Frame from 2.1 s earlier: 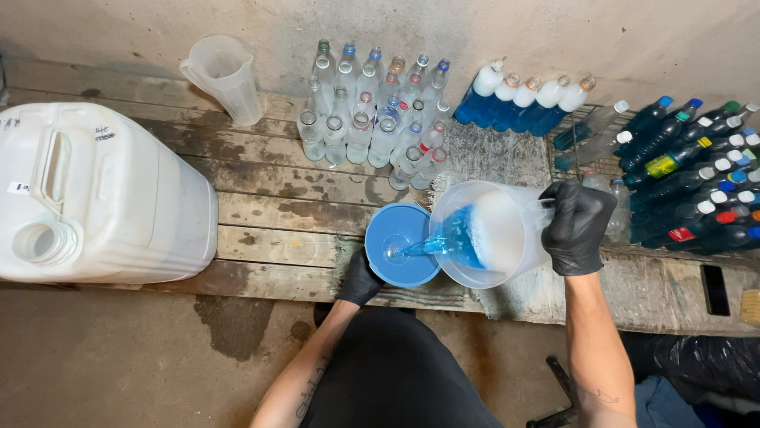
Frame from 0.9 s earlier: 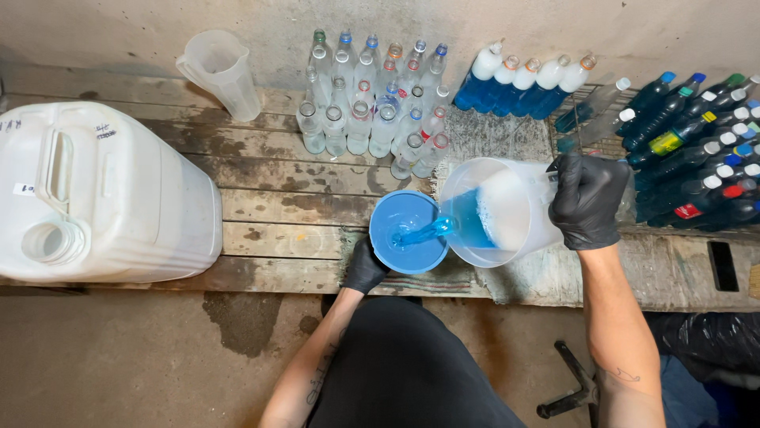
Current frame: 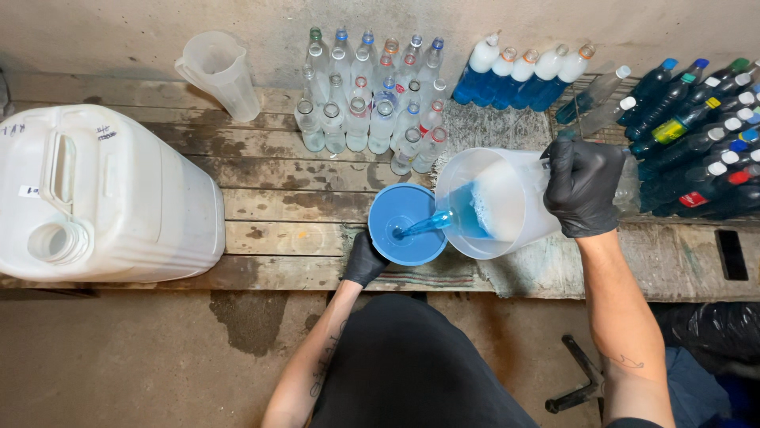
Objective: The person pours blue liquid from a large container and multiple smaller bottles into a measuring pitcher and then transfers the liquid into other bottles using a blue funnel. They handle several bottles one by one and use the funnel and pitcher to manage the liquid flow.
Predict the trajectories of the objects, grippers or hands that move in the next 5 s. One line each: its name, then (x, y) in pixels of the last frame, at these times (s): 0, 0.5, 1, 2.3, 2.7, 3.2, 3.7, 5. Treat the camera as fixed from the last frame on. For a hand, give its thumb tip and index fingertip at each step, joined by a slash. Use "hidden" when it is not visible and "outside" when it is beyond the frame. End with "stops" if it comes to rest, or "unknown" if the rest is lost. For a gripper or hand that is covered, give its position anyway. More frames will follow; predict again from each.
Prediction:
blue plastic funnel: (407, 224) (408, 225) (407, 225) (407, 227) (407, 230) (402, 231) (457, 195) (571, 270)
wide translucent measuring pitcher: (494, 202) (495, 201) (496, 202) (496, 206) (514, 219) (483, 247) stops
left hand: (394, 245)/(393, 243) (395, 246)/(393, 241) (394, 245)/(393, 240) (397, 247)/(394, 233) (397, 248)/(393, 233) (394, 254)/(388, 238) (436, 208)/(434, 190) (467, 52)/(474, 25)
right hand: (561, 140)/(546, 166) (556, 141)/(542, 165) (554, 142)/(544, 169) (558, 147)/(543, 175) (625, 190)/(595, 204) (556, 247)/(528, 249) (531, 206)/(519, 191) (595, 276)/(594, 271)

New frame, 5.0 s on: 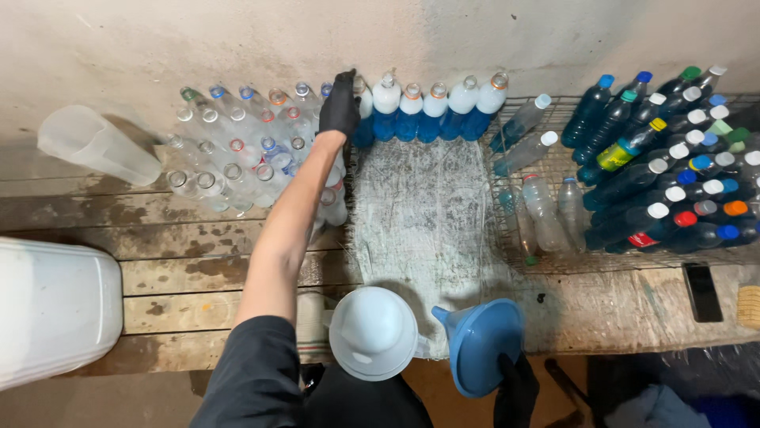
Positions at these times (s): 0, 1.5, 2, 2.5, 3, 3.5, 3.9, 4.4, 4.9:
blue plastic funnel: (482, 345) (270, 324) (268, 305) (275, 316) (279, 308) (277, 318) stops
wide translucent measuring pitcher: (373, 332) (373, 332) (364, 322) (269, 366) (222, 385) (233, 385) stops
clear glass bottle with orange neck ring: (363, 117) (341, 121) stops
left hand: (352, 100)/(354, 71) (258, 336)/(257, 321) (262, 325)/(254, 310) (270, 334)/(265, 319) (273, 324)/(273, 319) (269, 334)/(268, 326) (270, 339)/(264, 329) (270, 337)/(265, 326) (269, 337)/(264, 322)
right hand: (504, 355)/(510, 343) (441, 335)/(441, 327) (471, 317)/(434, 317) (373, 301)/(352, 312) (268, 302)/(284, 319) (253, 303)/(278, 340) (243, 304)/(270, 344) (227, 300)/(264, 337) (207, 305)/(250, 339)

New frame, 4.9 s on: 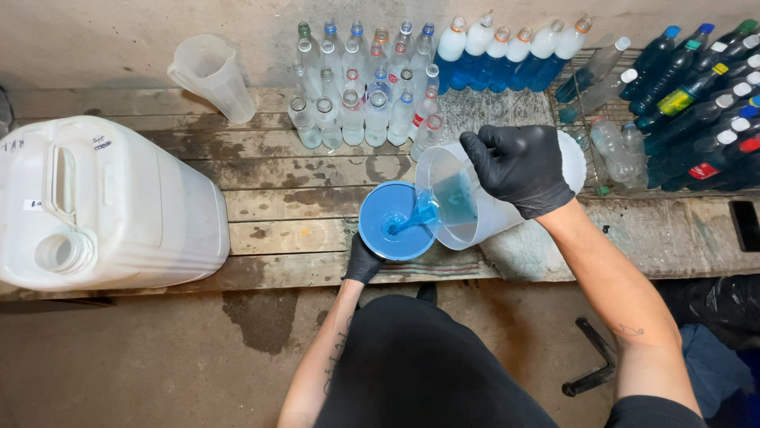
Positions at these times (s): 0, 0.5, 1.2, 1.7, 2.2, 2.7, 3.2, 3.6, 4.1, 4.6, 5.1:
right hand: (465, 129)/(491, 162) (462, 125)/(490, 161) (456, 128)/(489, 162) (457, 128)/(490, 161) (455, 127)/(488, 160) (451, 126)/(485, 159) (448, 126)/(482, 160) (446, 127)/(482, 160) (444, 129)/(479, 159) (442, 132)/(477, 158) (438, 136)/(472, 159)

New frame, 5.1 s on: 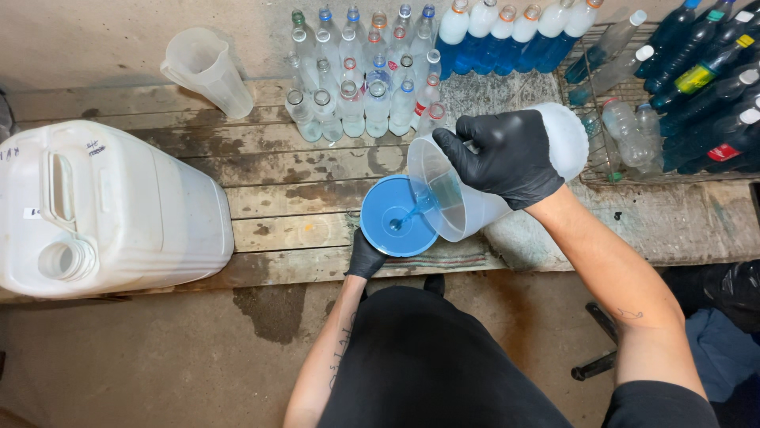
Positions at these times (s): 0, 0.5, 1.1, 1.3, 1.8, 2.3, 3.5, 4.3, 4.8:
blue plastic funnel: (399, 215) (400, 215) (401, 216) (400, 215) (400, 216) (400, 215) (399, 217) (394, 213) (490, 156)
wide translucent measuring pitcher: (484, 177) (482, 177) (480, 178) (480, 178) (478, 177) (479, 172) (486, 180) (487, 224) (482, 227)
left hand: (395, 235)/(388, 224) (395, 235)/(388, 224) (396, 235)/(388, 224) (396, 235)/(389, 224) (395, 235)/(388, 223) (397, 236)/(390, 224) (398, 239)/(386, 220) (399, 224)/(394, 208) (455, 173)/(454, 144)
right hand: (438, 130)/(474, 153) (432, 133)/(468, 153) (427, 137)/(465, 156) (431, 135)/(468, 155) (425, 138)/(464, 156) (411, 153)/(448, 165) (568, 125)/(548, 158) (546, 211)/(534, 214) (530, 172)/(524, 169)

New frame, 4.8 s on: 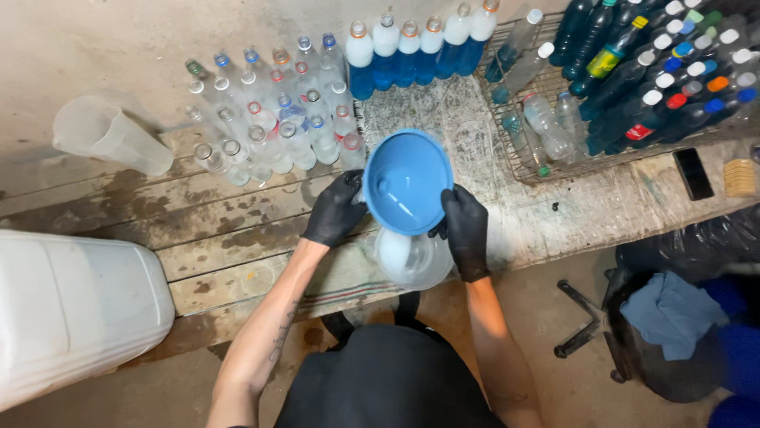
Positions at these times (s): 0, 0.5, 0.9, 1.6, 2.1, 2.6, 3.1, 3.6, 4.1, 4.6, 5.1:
blue plastic funnel: (407, 182) (534, 218) (529, 239) (523, 237) (427, 201) (325, 261) (327, 267) stops
wide translucent measuring pitcher: (413, 253) (413, 253) (413, 253) (413, 253) (413, 253) (413, 251) (398, 284) (334, 372) outside outside outside
large white jerrycan: (69, 309) (69, 309) (69, 309) (69, 309) (69, 309) (69, 309) (69, 309) (64, 258) (95, 224) (127, 232) (135, 239)
clear glass bottle with white label: (360, 196) (441, 111) (456, 78) (471, 69) (473, 67) (473, 67) (473, 67) (473, 67) (473, 67) hidden hidden
left hand: (375, 205)/(368, 177) (462, 95)/(457, 80) (480, 61)/(478, 50) (482, 70)/(489, 42) (412, 177)/(413, 159) (297, 268)/(298, 250) (229, 283)/(231, 261) outside outside outside outside
right hand: (443, 197)/(439, 192) (563, 235)/(551, 255) (562, 250)/(549, 262) (558, 244)/(544, 257) (475, 216)/(472, 202) (443, 273)/(458, 239) (388, 324)/(414, 303) (335, 416)/(354, 418) outside outside outside

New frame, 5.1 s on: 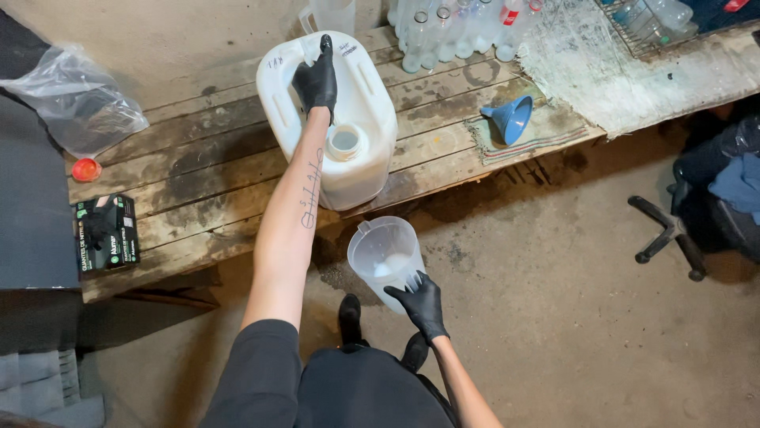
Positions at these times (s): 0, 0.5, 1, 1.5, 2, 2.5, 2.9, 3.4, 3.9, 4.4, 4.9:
wide translucent measuring pitcher: (386, 258) (398, 285) (380, 251) (380, 268) (387, 281) (386, 284) (387, 288) (391, 294) (393, 297) (393, 304) (396, 305)
large white jerrycan: (329, 119) (321, 100) (325, 105) (341, 140) (350, 166) (356, 181) (359, 185) (360, 191) stops
left hand: (322, 36)/(326, 59) (317, 9)/(325, 46) (333, 38)/(328, 66) (328, 96)/(340, 112) (351, 129)/(349, 161) (355, 151)/(358, 184) (358, 161)/(364, 193) (361, 177)/(371, 207) (364, 188)/(374, 216) (368, 203)/(382, 227) (371, 206)/(384, 232)
right hand: (387, 289)/(400, 277) (399, 314)/(413, 302) (380, 286)/(393, 273) (375, 298)/(392, 284) (380, 310)/(401, 306) (378, 312)/(399, 305) (381, 318)/(399, 310) (383, 322)/(401, 315) (387, 326)/(404, 319) stops

